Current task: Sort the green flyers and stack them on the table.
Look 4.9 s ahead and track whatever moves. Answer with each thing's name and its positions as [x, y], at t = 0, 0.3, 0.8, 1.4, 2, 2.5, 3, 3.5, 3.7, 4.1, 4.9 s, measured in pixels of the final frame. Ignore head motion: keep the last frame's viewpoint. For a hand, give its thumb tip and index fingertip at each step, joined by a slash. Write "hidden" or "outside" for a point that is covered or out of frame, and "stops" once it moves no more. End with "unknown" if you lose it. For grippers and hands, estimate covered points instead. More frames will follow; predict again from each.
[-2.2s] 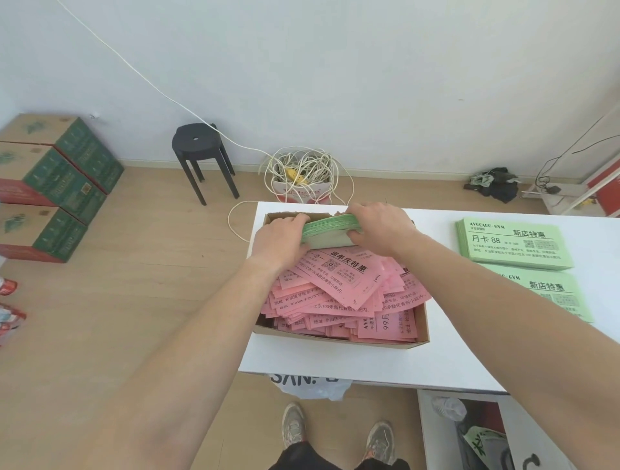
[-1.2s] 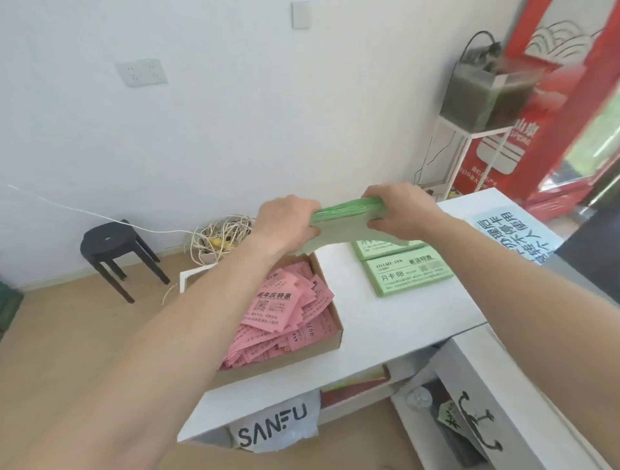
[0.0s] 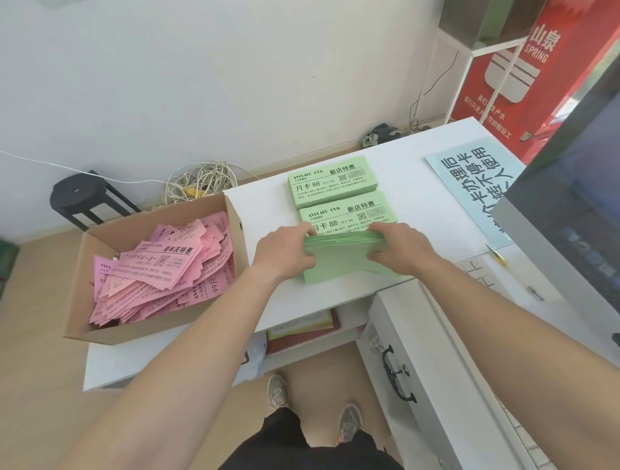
stack of green 365 flyers: [343, 255] [335, 259] [348, 255] [343, 252] [344, 248] [346, 252] [345, 270] [346, 289] [346, 290] [345, 265] [334, 210]
left hand: [310, 256]/[314, 233] [305, 267]/[303, 245] [301, 263]/[300, 244] [298, 264]/[298, 239] [303, 265]/[304, 244] [298, 259]/[299, 248] [278, 267]/[295, 265] [319, 276]/[290, 285] [318, 277]/[298, 283] [332, 251]/[328, 237] [290, 208]/[288, 182]
right hand: [371, 254]/[368, 234] [372, 262]/[368, 237] [390, 269]/[394, 245] [374, 262]/[378, 239] [374, 263]/[377, 243] [386, 264]/[385, 252] [411, 264]/[392, 262] [380, 292]/[399, 269] [381, 297]/[401, 261] [367, 289]/[406, 256] [355, 244]/[357, 221]

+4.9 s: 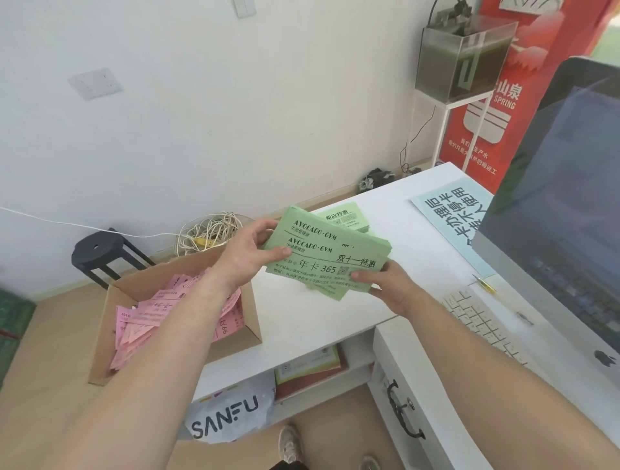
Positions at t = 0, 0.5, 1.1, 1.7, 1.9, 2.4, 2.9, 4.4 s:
stack of green 365 flyers: [327, 253] [340, 284] [345, 295] [346, 300] [346, 295] [344, 289] [345, 290] [360, 301]
left hand: [288, 254]/[286, 232] [308, 300]/[298, 286] [313, 315]/[308, 294] [314, 318]/[313, 299] [313, 318]/[314, 296] [311, 314]/[310, 293] [314, 312]/[315, 293] [327, 301]/[329, 296]
right hand: [349, 281]/[350, 261] [371, 290]/[374, 267] [375, 308]/[381, 280] [376, 313]/[381, 286] [378, 308]/[380, 274] [377, 302]/[372, 274] [378, 300]/[376, 280] [387, 288]/[389, 279]

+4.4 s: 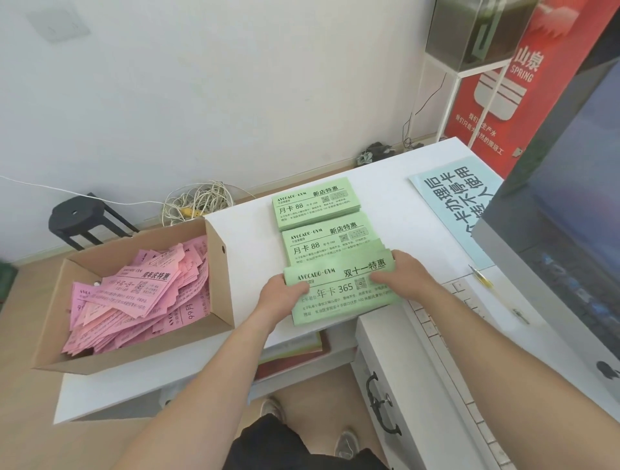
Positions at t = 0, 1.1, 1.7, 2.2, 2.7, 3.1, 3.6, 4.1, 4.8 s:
left hand: [305, 287]/[308, 281] [359, 266]/[352, 269] [341, 276]/[335, 269] [335, 278]/[334, 270] [332, 279]/[340, 272] [333, 279]/[343, 271] [335, 289]/[350, 272] [334, 294]/[354, 273] [294, 285]/[279, 265]
right hand: [373, 276]/[377, 266] [373, 271]/[359, 264] [399, 269]/[395, 260] [397, 268]/[391, 263] [396, 267]/[391, 262] [397, 266]/[391, 261] [397, 267]/[390, 263] [397, 272]/[389, 267] [371, 280]/[386, 264]

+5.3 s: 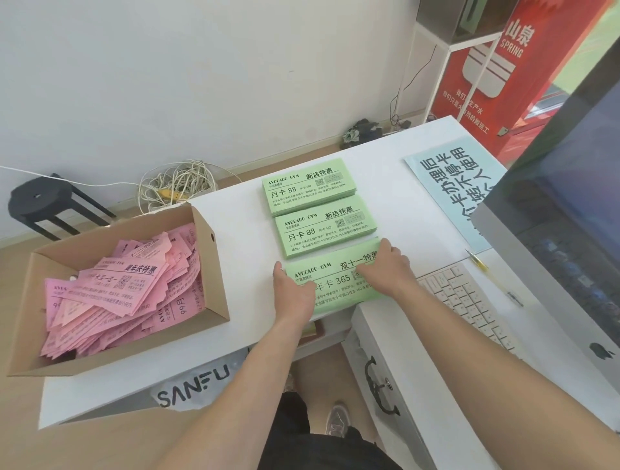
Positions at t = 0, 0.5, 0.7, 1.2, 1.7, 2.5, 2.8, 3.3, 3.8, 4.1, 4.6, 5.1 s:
left hand: [308, 283]/[275, 262] [309, 234]/[312, 224] [314, 228]/[318, 220] [324, 229]/[319, 218] [339, 204]/[332, 204] [320, 212]/[319, 208] [319, 212]/[320, 209] [318, 213]/[319, 209] [316, 215]/[322, 210] [312, 215]/[320, 210] [315, 221]/[330, 205] [314, 224]/[331, 205]
right hand: [361, 267]/[383, 247] [359, 222]/[377, 206] [349, 218]/[364, 210] [345, 199]/[355, 203] [361, 188]/[342, 203] [372, 202]/[366, 208] [372, 206]/[366, 214] [369, 207]/[363, 210] [368, 208]/[363, 210] [368, 208]/[363, 211] [369, 207]/[364, 210] [372, 209]/[369, 219]

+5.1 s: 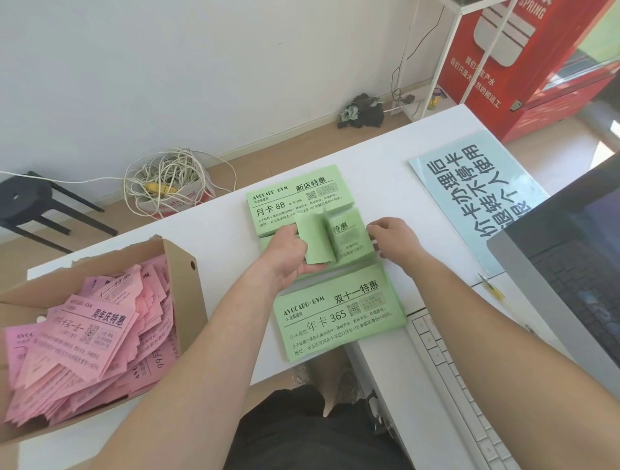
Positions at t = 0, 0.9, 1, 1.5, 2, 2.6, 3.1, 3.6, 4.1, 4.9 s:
left hand: [306, 255]/[324, 232] [310, 261]/[319, 226] [310, 262]/[321, 220] [289, 228]/[298, 215] [313, 210]/[306, 191] [316, 174]/[299, 184] [300, 189]/[296, 181] [297, 186]/[293, 178] [289, 185]/[290, 181] [283, 184]/[286, 181]
right hand: [372, 229]/[369, 238] [376, 222]/[373, 231] [377, 223]/[377, 230] [360, 205]/[363, 198] [341, 178]/[345, 188] [334, 154]/[313, 177] [358, 184]/[357, 192] [353, 185]/[353, 194] stops

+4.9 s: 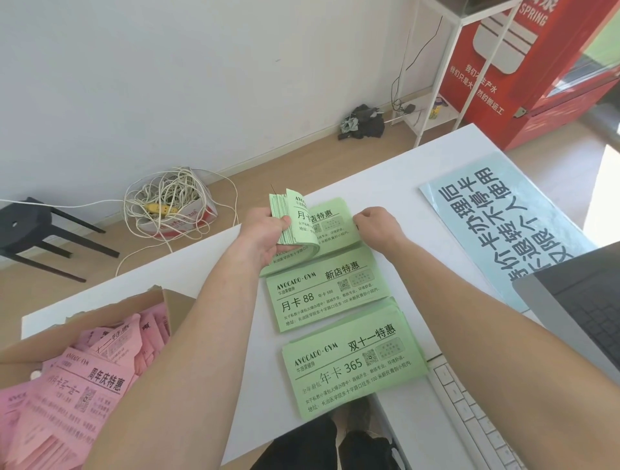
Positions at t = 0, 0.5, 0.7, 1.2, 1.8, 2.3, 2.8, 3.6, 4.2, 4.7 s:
stack of green 88 flyers: [326, 287] [326, 287] [326, 287] [326, 287] [326, 287] [326, 287] [326, 287] [323, 293] [327, 295] [317, 299]
left hand: [288, 223]/[291, 218] [285, 224]/[291, 217] [283, 225]/[293, 215] [283, 228]/[298, 219] [290, 230]/[307, 219] [297, 231]/[306, 214] [280, 267]/[280, 252] [295, 306]/[286, 302] [294, 300]/[266, 294] [283, 309]/[254, 300]
right hand: [362, 223]/[364, 227] [363, 222]/[366, 224] [362, 222]/[364, 224] [360, 221]/[359, 232] [364, 221]/[368, 223] [368, 222]/[374, 225] [368, 261]/[378, 267] [347, 281]/[374, 267] [353, 286]/[364, 271] [338, 289]/[344, 271]

